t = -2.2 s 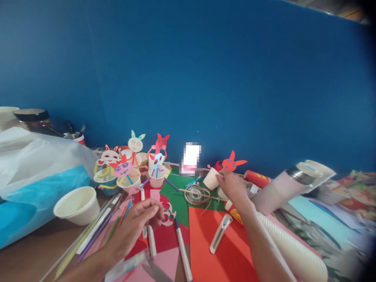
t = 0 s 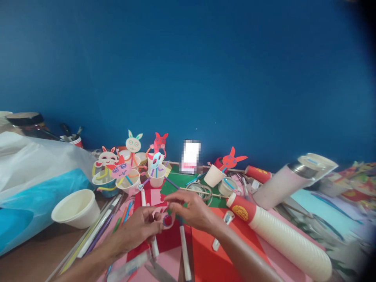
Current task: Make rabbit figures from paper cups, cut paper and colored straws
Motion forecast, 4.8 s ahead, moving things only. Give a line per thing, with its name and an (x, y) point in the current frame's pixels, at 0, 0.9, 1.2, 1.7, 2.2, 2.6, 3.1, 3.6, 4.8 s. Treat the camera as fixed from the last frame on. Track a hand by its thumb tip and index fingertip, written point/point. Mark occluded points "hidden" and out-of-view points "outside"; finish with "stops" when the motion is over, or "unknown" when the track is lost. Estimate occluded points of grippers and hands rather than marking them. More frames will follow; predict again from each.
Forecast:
small pink paper cutout: (164, 215) (146, 186) (139, 183) (142, 182) (144, 185) (150, 173) (159, 168) (160, 174) (163, 174)
black-handled scissors: (163, 275) (163, 275) (163, 275) (163, 275) outside (195, 209) (174, 201) (163, 207) (167, 206)
left hand: (165, 223)/(159, 226) (148, 194)/(145, 199) (144, 191)/(140, 194) (145, 191)/(142, 195) (147, 193)/(143, 198) (154, 180)/(149, 186) (163, 177)/(159, 178) (165, 181)/(163, 183) (169, 185)/(164, 186)
right hand: (173, 203)/(165, 202) (189, 204)/(192, 210) (183, 205)/(183, 208) (181, 234)/(185, 240) outside (213, 216)/(193, 194) (174, 209)/(176, 204) (171, 217)/(171, 208) (173, 217)/(170, 206)

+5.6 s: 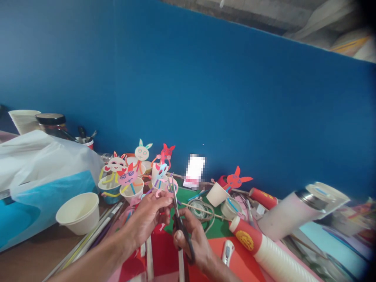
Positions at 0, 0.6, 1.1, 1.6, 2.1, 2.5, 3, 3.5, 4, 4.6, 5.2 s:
left hand: (173, 199)/(171, 199) (171, 200)/(170, 200) (170, 200)/(168, 201) (168, 201)/(168, 203) (168, 201)/(167, 202) (167, 199)/(165, 201) (168, 201)/(166, 203) (165, 199)/(166, 203) (165, 198)/(166, 201) (165, 195)/(165, 200) (165, 199)/(164, 203)

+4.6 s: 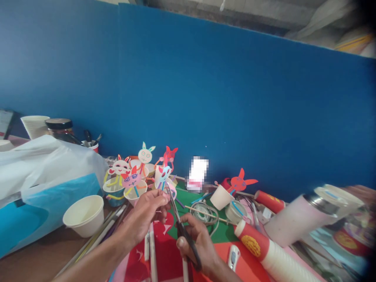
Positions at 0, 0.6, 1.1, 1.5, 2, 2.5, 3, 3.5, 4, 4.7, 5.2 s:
small pink paper cutout: (170, 193) (172, 195) (174, 193) (173, 195) (176, 196) (175, 195) (174, 197) (173, 197) (172, 198) (169, 203) (168, 211)
left hand: (168, 198)/(169, 203) (169, 202)/(167, 206) (173, 200)/(172, 207) (172, 199)/(172, 207) (176, 201)/(175, 207) (175, 202)/(173, 212) (175, 202)/(172, 208) (174, 204)/(173, 208) (171, 204)/(169, 210) (169, 209)/(164, 212) (170, 216)/(164, 218)
right hand: (177, 240)/(177, 229) (178, 242)/(178, 231) (180, 240)/(178, 227) (180, 243)/(175, 230) (180, 237)/(175, 227) (179, 240)/(175, 227) (180, 241)/(177, 229) (182, 241)/(177, 227) (181, 242)/(179, 230) (179, 244)/(179, 234) (187, 244)/(177, 227)

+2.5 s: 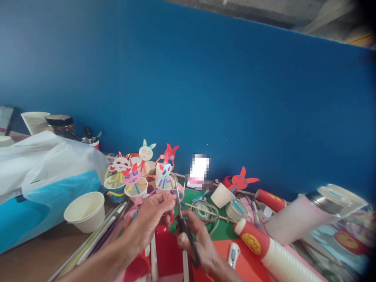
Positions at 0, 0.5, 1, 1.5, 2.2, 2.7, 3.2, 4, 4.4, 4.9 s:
small pink paper cutout: (176, 193) (175, 194) (174, 195) (173, 195) (170, 201) (169, 208) (156, 206) (157, 210) (160, 225) (172, 225)
black-handled scissors: (182, 220) (183, 222) (182, 222) (182, 222) (181, 226) (184, 221) (186, 240) (193, 242) (197, 244) (218, 206)
left hand: (176, 200)/(174, 209) (176, 199)/(173, 205) (174, 202)/(174, 205) (172, 201)/(170, 207) (169, 206)/(165, 209) (171, 213)/(165, 215) (155, 203)/(150, 214) (160, 206)/(160, 215) (163, 219)/(164, 227) unknown
right hand: (179, 237)/(176, 224) (181, 238)/(177, 226) (183, 238)/(177, 224) (182, 239)/(179, 228) (180, 241)/(179, 231) (188, 241)/(177, 224) (214, 262)/(186, 261) (224, 260)/(190, 273) (238, 256)/(198, 274) (236, 233)/(206, 214)

